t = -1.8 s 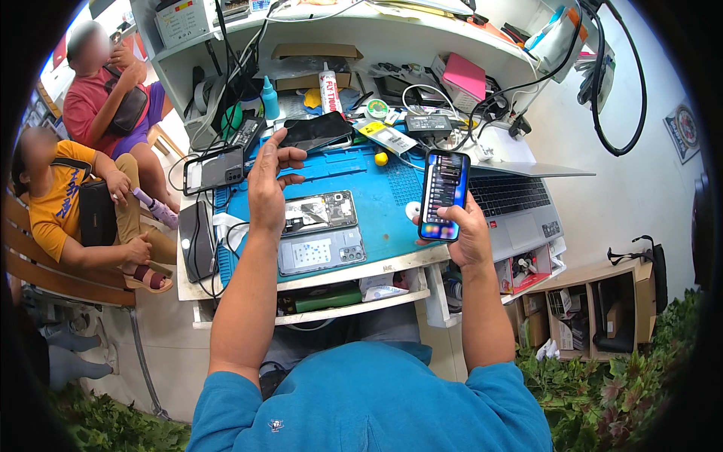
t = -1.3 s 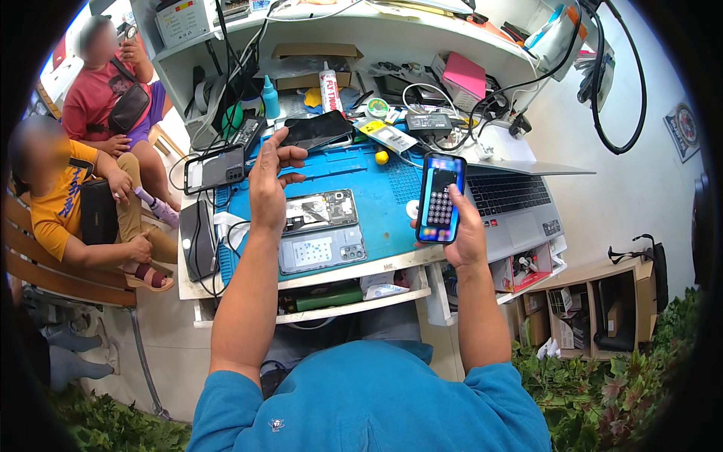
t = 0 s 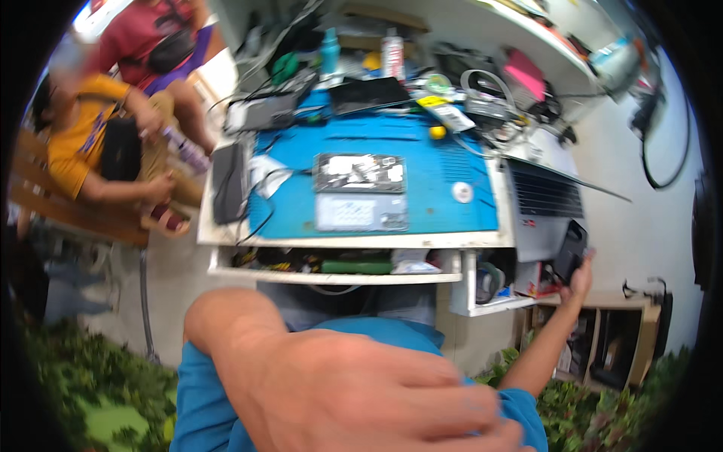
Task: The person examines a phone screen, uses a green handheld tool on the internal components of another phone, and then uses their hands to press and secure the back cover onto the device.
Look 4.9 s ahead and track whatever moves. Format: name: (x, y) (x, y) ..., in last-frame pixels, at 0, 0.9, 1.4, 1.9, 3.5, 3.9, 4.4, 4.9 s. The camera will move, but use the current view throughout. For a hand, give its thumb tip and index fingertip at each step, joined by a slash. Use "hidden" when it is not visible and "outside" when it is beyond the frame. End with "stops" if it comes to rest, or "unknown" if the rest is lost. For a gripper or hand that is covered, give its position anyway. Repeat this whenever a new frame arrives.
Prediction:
green rotary tool with metal rod: (357, 267) (357, 267) (357, 267) (357, 267) (337, 285) (304, 293) (337, 290) (327, 263)
left hand: (518, 446)/(527, 437) (314, 418)/(285, 405) unknown
right hand: (590, 247)/(572, 243) (577, 241)/(573, 252) (622, 389)/(644, 329) unknown

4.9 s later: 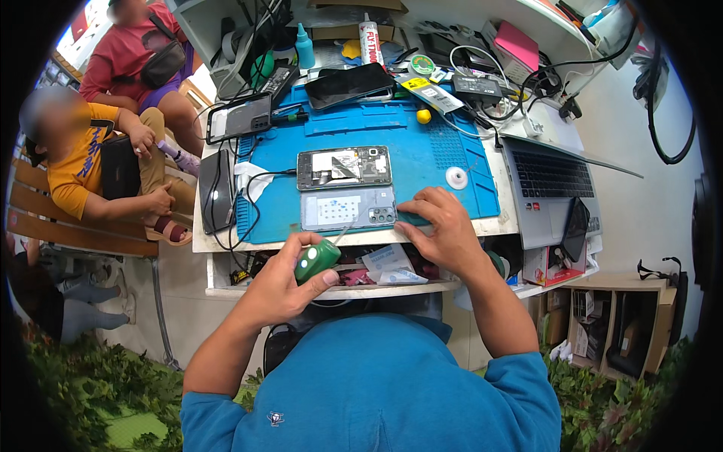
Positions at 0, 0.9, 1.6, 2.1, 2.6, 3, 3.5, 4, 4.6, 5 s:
green rotary tool with metal rod: (316, 260) (328, 240) (331, 241) (330, 236) (328, 229) (329, 229) (322, 235) (275, 263) (269, 278) (269, 279)
left hand: (330, 267)/(328, 244) (327, 257)/(325, 227) (329, 256)/(331, 225) (328, 251)/(325, 222) (326, 245)/(326, 215) (333, 246)/(330, 216) (330, 250)/(326, 217) (290, 271)/(290, 241) (284, 287)/(285, 256) (286, 286)/(285, 253)
right hand: (401, 226)/(402, 211) (400, 228)/(401, 210) (399, 228)/(400, 210) (398, 228)/(398, 211) (398, 228)/(398, 213) (401, 228)/(402, 214) (404, 226)/(406, 211) (390, 163)/(393, 148) (366, 189)/(353, 147) (363, 172)/(356, 142)

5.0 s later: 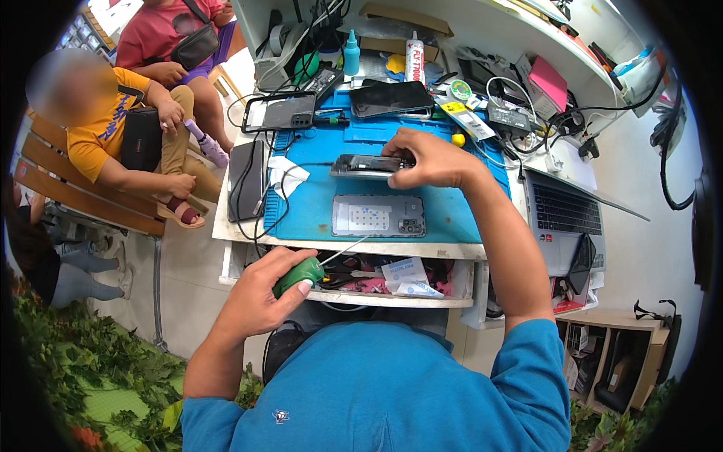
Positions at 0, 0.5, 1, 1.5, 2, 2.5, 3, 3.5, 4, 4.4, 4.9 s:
green rotary tool with metal rod: (299, 276) (322, 171) (283, 162) (301, 175) (308, 179) (290, 180) (307, 202) (326, 226) (319, 202) (313, 233) (324, 238)
backless phone with exposed internals: (376, 166) (382, 184) (370, 146) (378, 149) (383, 155) (389, 152) (389, 137) (387, 131) (383, 136) (380, 127) (388, 121)
black charging cable: (290, 168) (277, 200) (264, 233) (311, 225) (315, 227) (330, 234) (345, 210) (356, 205) (355, 212) (344, 203) (345, 187)
left hand: (308, 285)/(311, 252) (334, 183)/(331, 144) (320, 159)/(319, 141) (335, 172)/(333, 153) (342, 176)/(340, 159) (322, 173)/(321, 157) (337, 219)/(333, 188) (327, 239)/(353, 186) (315, 221)/(336, 123) (309, 250)/(323, 159) (327, 251)/(337, 179)
right hand: (394, 185)/(389, 154) (392, 163)/(384, 198) (374, 192)/(358, 166) (399, 165)/(369, 106) (406, 170)/(372, 102) (421, 158)/(374, 105) (428, 125)/(375, 103) (450, 119)/(363, 107) (442, 117)/(358, 115) (436, 112)/(360, 103) (443, 112)/(374, 91)

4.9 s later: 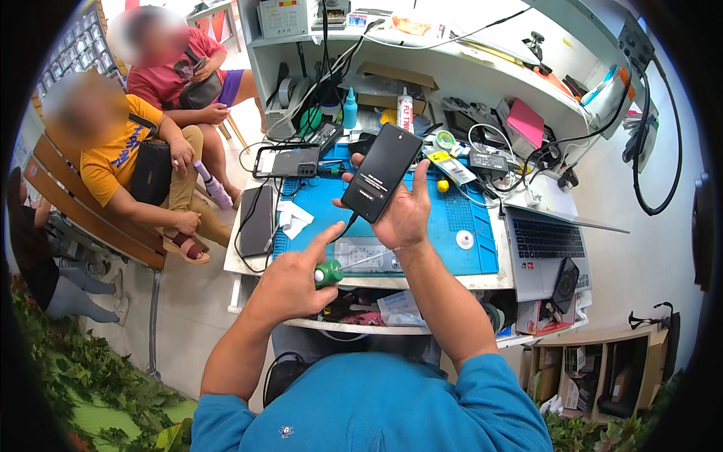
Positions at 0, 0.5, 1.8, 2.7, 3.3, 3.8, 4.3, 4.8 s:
green rotary tool with metal rod: (328, 273) (340, 267) (347, 277) (351, 271) (310, 206) (317, 199) (319, 181) (307, 185)
backless phone with exposed internals: (382, 173) (378, 173) (374, 177) (370, 179) (361, 198) (361, 204) (332, 180) (330, 179)
black charging cable: (345, 231) hidden hidden hidden (301, 267) (303, 270) (249, 229) (253, 233)
left hand: (330, 285)/(339, 223) (344, 279)/(353, 215) (351, 288)/(348, 199) (358, 279)/(361, 209) (330, 218)/(323, 202) (337, 222)/(333, 210) (312, 194)/(311, 180) (300, 194)/(308, 181)
right hand: (428, 163)/(370, 146) (431, 164)/(363, 147) (426, 165)/(356, 156) (424, 166)/(356, 155) (411, 181)/(352, 168) (412, 184)/(351, 176) (379, 255)/(388, 210) (378, 231)/(379, 210)

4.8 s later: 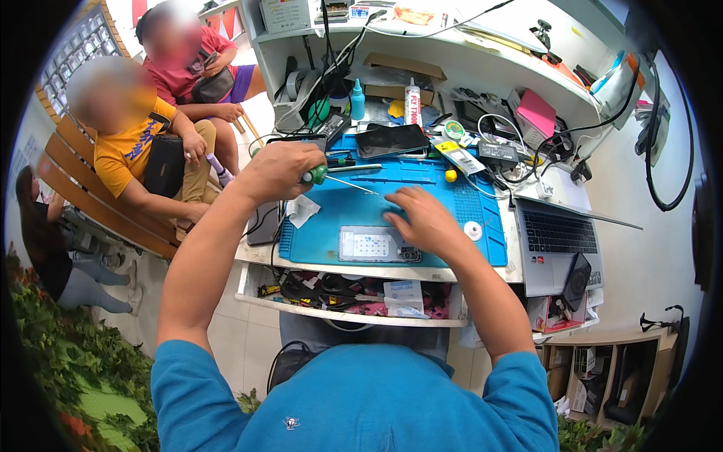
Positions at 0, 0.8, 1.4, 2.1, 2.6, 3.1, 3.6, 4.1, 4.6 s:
green rotary tool with metal rod: (314, 174) (274, 197) (282, 200) (295, 260) (243, 202) (241, 217) (241, 218) (290, 273) (291, 271)
backless phone with exposed internals: (337, 168) (313, 188) stops
black charging cable: (260, 221) (273, 240) (271, 245) (260, 184) stops
left hand: (307, 183)/(315, 170) (281, 196)/(293, 188) (277, 201)/(291, 195) (299, 267)/(300, 250) (249, 207)/(243, 197) (244, 223)/(238, 215) (246, 226)/(241, 212) (297, 280)/(296, 260) (298, 277)/(298, 255)
right hand: (385, 221)/(386, 199) (400, 203)/(397, 197) (421, 205)/(418, 199) (420, 272)/(406, 231) (389, 289)/(378, 252) (390, 290)/(378, 254) (383, 282)/(377, 256) (368, 284)/(358, 266) (368, 285)/(359, 269)

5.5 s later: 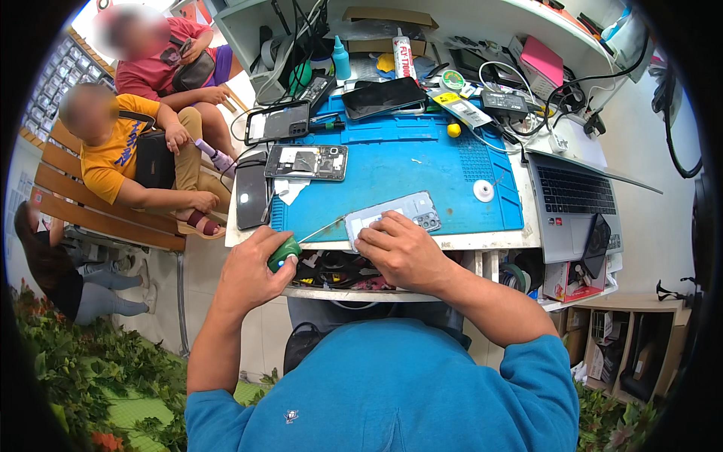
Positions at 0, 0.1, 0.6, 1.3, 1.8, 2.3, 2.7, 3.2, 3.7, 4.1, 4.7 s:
green rotary tool with metal rod: (284, 253) (284, 252) (290, 246) (303, 237) (310, 231) (319, 225) (322, 221) (322, 221) (332, 224) stops
left hand: (292, 260)/(290, 236) (293, 258)/(291, 235) (298, 255)/(296, 230) (312, 246)/(310, 221) (316, 243)/(316, 216) (321, 238)/(322, 209) (327, 233)/(328, 206) (327, 234)/(328, 206) (337, 235)/(335, 206) (336, 240)/(334, 210) (333, 238)/(330, 210)

